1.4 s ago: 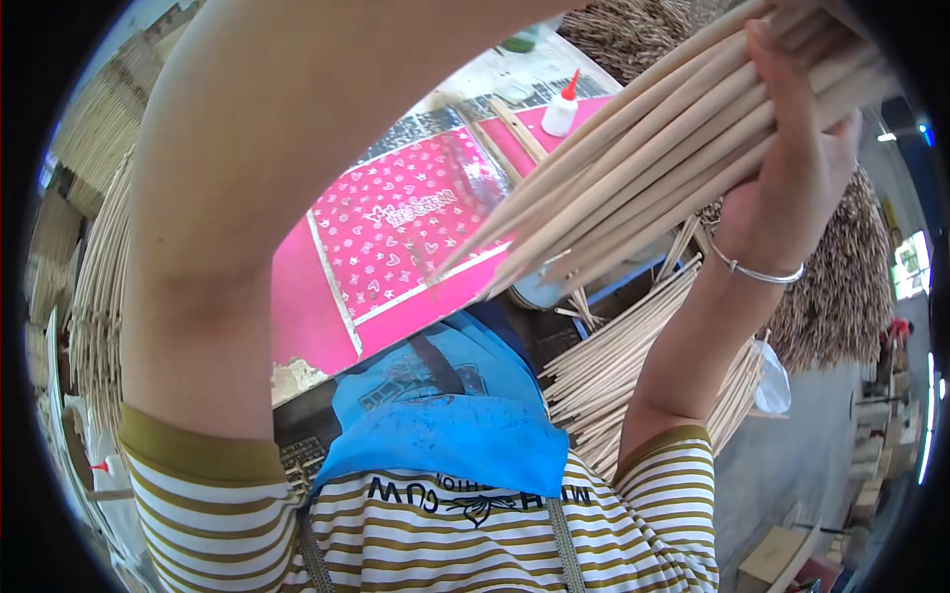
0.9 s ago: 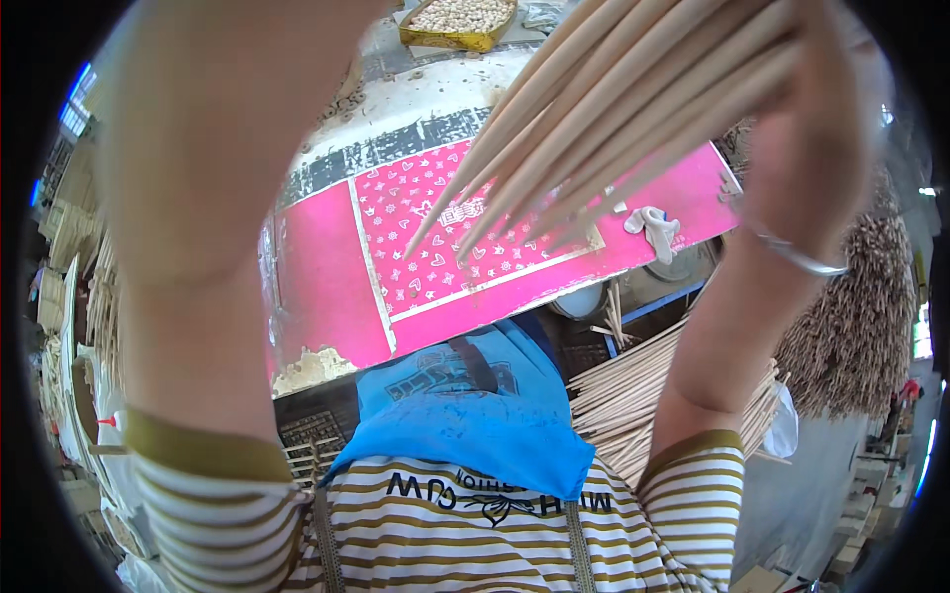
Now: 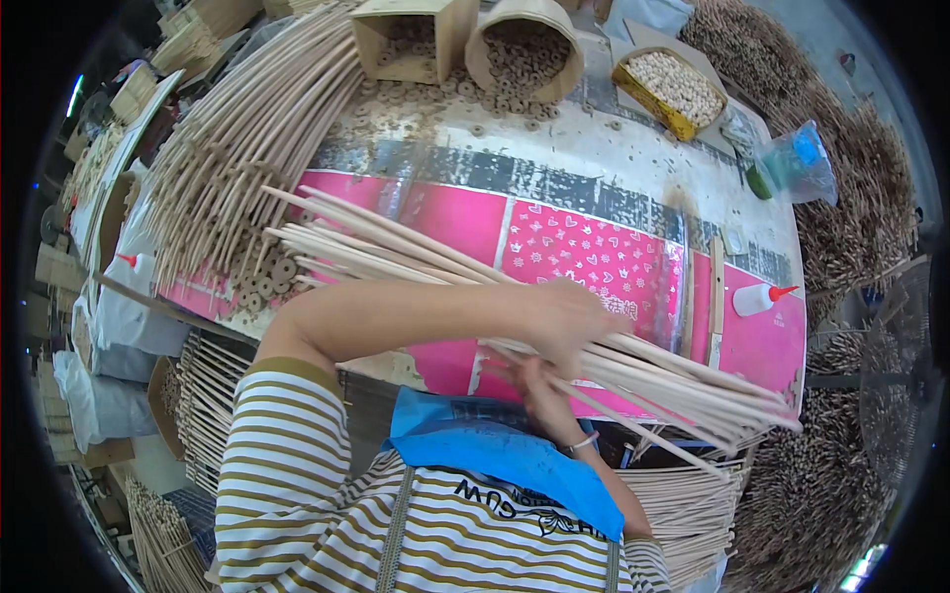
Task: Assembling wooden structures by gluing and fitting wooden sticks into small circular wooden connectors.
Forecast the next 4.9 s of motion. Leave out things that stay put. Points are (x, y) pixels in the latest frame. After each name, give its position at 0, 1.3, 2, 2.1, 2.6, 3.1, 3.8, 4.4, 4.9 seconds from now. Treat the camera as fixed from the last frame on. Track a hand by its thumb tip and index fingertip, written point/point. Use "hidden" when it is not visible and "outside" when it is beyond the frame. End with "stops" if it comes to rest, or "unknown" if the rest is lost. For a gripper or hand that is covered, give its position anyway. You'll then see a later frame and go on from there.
large bundle of wooden sticks: (527, 322) (495, 323) (496, 325) (498, 339) stops
small bunch of wooden sticks: hidden (506, 266) (526, 243) (514, 223) (631, 194) (644, 283) (635, 282) (644, 259) (631, 254)
handful of small wooden rings: hidden hidden hidden hidden hidden hidden (500, 114) (444, 113) (465, 131)
left hand: (558, 370)/(607, 339) (512, 334)/(529, 317) (528, 302)/(532, 276) (530, 292)/(530, 257) (535, 247)/(525, 248) (527, 128)/(520, 105) (504, 125)/(508, 111) (450, 90)/(461, 93) (478, 95)/(486, 102)
right hand: (531, 355)/(500, 343) (579, 338)/(582, 314) (598, 328)/(591, 301) (602, 322)/(596, 287) (676, 332)/(681, 314) (659, 404)/(671, 381) (649, 397)/(658, 374) (664, 388)/(672, 361) (662, 389)/(671, 368)

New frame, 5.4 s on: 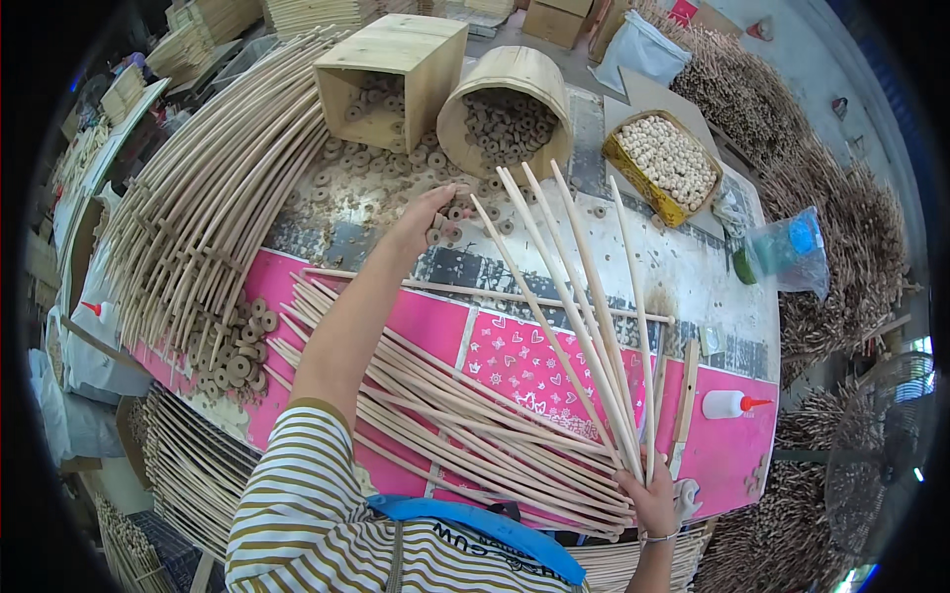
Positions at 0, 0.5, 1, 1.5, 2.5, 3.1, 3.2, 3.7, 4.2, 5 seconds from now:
small bunch of wooden sticks: (586, 319) (574, 311) (570, 299) (558, 203) (547, 268) (539, 268) (533, 259) (565, 234) (535, 280) (534, 271)
handful of small wooden rings: (442, 225) (441, 225) (421, 213) (424, 234) (396, 213) (396, 220) (407, 225) (395, 228) (377, 216) (423, 236)
left hand: (449, 185)/(466, 189) (445, 181)/(458, 196) (430, 176)/(440, 187) (434, 211)/(444, 209) (394, 180)/(404, 169) (402, 183)/(412, 179) (428, 191)/(438, 188) (390, 201)/(402, 193) (374, 188)/(383, 175) (428, 206)/(440, 202)
right hand: (618, 476)/(630, 451) (613, 465)/(623, 440) (618, 451)/(629, 422) (608, 330)/(614, 311) (612, 425)/(613, 411) (606, 417)/(611, 405) (604, 400)/(611, 389) (628, 381)/(624, 381) (612, 439)/(609, 444) (598, 410)/(596, 417)

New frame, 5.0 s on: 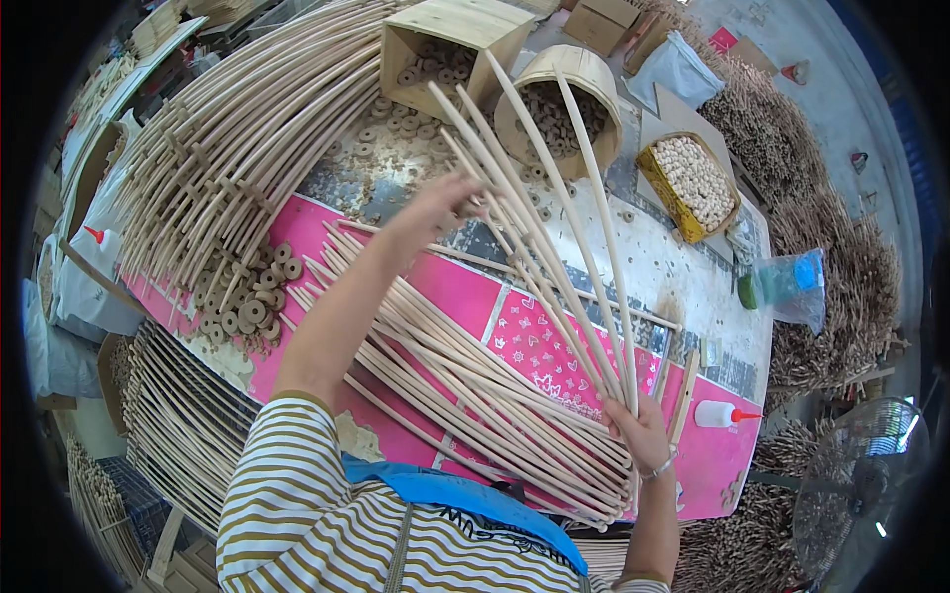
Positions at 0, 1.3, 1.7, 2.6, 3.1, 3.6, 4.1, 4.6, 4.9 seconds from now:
small bunch of wooden sticks: (564, 259) (561, 288) (558, 287) (564, 253) (581, 259) (544, 293) (546, 291) (595, 252) (553, 289)
handful of small wooden rings: (463, 209) (433, 190) (434, 194) (500, 235) (421, 207) (406, 196) (420, 207) (449, 232) (408, 208)
left hand: (475, 180)/(484, 179) (438, 169)/(443, 159) (441, 173)/(443, 166) (513, 232)/(491, 190) (422, 179)/(438, 178) (403, 164)/(420, 169) (425, 173)/(437, 184) (453, 210)/(460, 204) (412, 184)/(427, 176)
right hand: (607, 399)/(604, 406) (610, 411)/(605, 404) (606, 411)/(605, 407) (599, 345)/(603, 339) (621, 369)/(619, 371) (603, 412)/(600, 405) (594, 408)/(593, 396) (624, 358)/(628, 348) (607, 404)/(604, 386)

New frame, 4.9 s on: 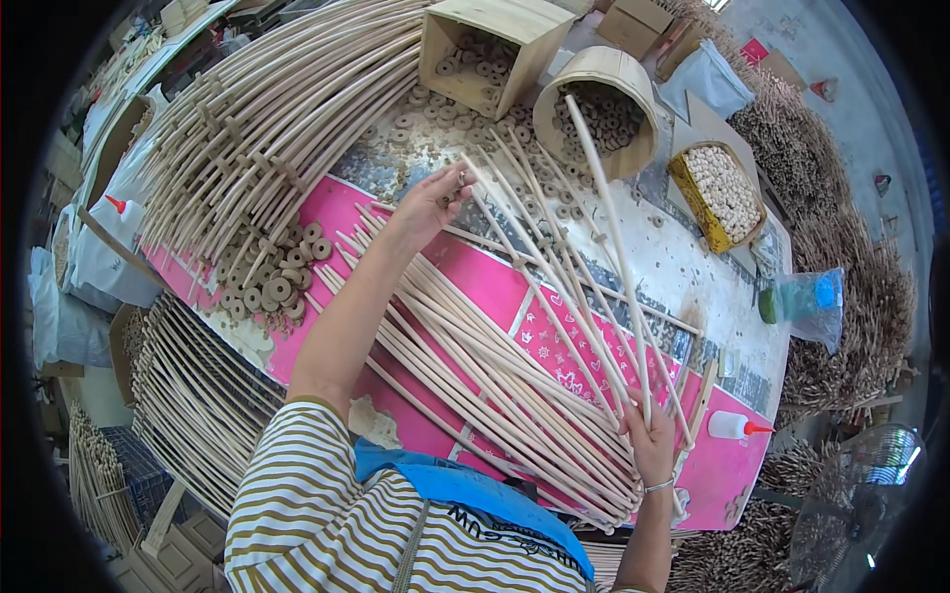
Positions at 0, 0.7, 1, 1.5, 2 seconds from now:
left hand: (455, 174)/(469, 166) (477, 181)/(484, 183) (448, 177)/(452, 180) (439, 174)/(435, 156) (438, 160)/(446, 166)
right hand: (630, 408)/(628, 389) (622, 405)/(622, 387) (626, 407)/(624, 390) (623, 403)/(622, 387) (612, 396)/(610, 380)

